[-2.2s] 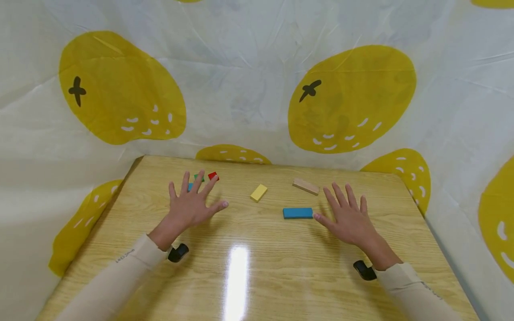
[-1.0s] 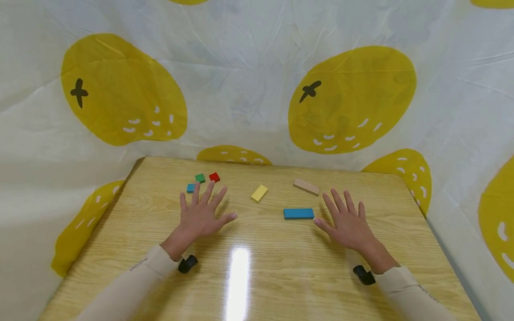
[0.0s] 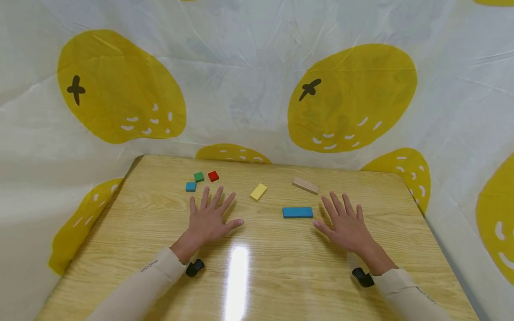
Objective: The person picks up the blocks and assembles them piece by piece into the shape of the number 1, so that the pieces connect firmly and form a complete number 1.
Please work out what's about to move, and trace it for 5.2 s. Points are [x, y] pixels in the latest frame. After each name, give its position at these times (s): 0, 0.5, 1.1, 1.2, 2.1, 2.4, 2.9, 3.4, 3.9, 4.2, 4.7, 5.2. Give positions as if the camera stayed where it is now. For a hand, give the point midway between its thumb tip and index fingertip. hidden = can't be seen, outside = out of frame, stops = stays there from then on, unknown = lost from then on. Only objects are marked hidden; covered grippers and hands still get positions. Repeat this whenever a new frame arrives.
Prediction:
long blue block: [298, 212] [298, 212] [298, 212] [298, 212] [298, 212] [298, 212] [298, 212] [298, 212] [298, 212] [297, 212] [294, 213] [284, 212]

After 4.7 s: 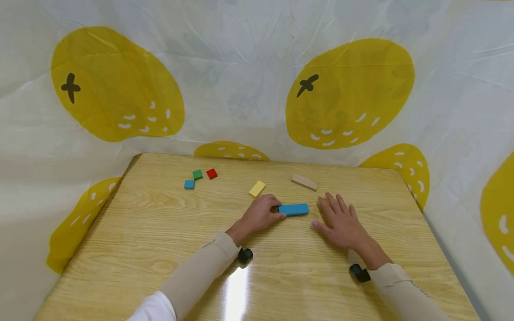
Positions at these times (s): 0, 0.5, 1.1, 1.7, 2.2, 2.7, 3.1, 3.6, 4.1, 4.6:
long blue block: [293, 210] [283, 209] [272, 211] [265, 215] [261, 220] [258, 225] [255, 227] [252, 231] [249, 235] [249, 241]
left hand: [289, 212] [279, 213] [267, 215] [260, 219] [256, 223] [252, 228] [249, 231] [247, 235] [244, 238] [243, 242]

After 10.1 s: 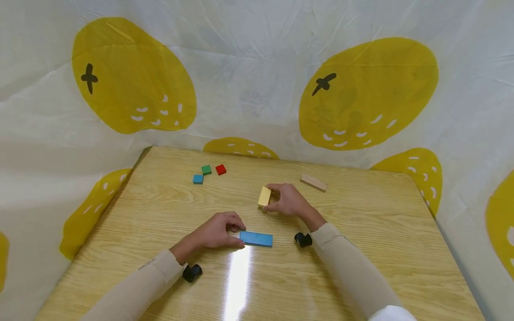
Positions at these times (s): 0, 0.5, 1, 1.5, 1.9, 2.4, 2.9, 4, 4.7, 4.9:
yellow block: [264, 197] [264, 201] [263, 206] [261, 210] [260, 213] [259, 215] [259, 216] [259, 216] [258, 221] [258, 221]
right hand: [269, 198] [268, 203] [267, 207] [265, 211] [264, 214] [263, 218] [264, 217] [263, 216] [263, 220] [263, 220]

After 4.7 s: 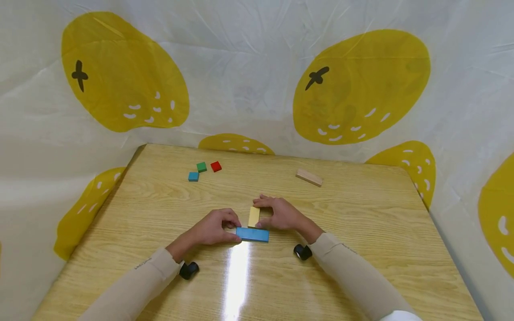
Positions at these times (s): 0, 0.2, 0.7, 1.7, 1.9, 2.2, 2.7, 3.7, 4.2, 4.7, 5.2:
long plain wooden block: [309, 177] [309, 177] [309, 177] [309, 177] [309, 177] [309, 177] [308, 180] [302, 183] [304, 182] [301, 185] [288, 187]

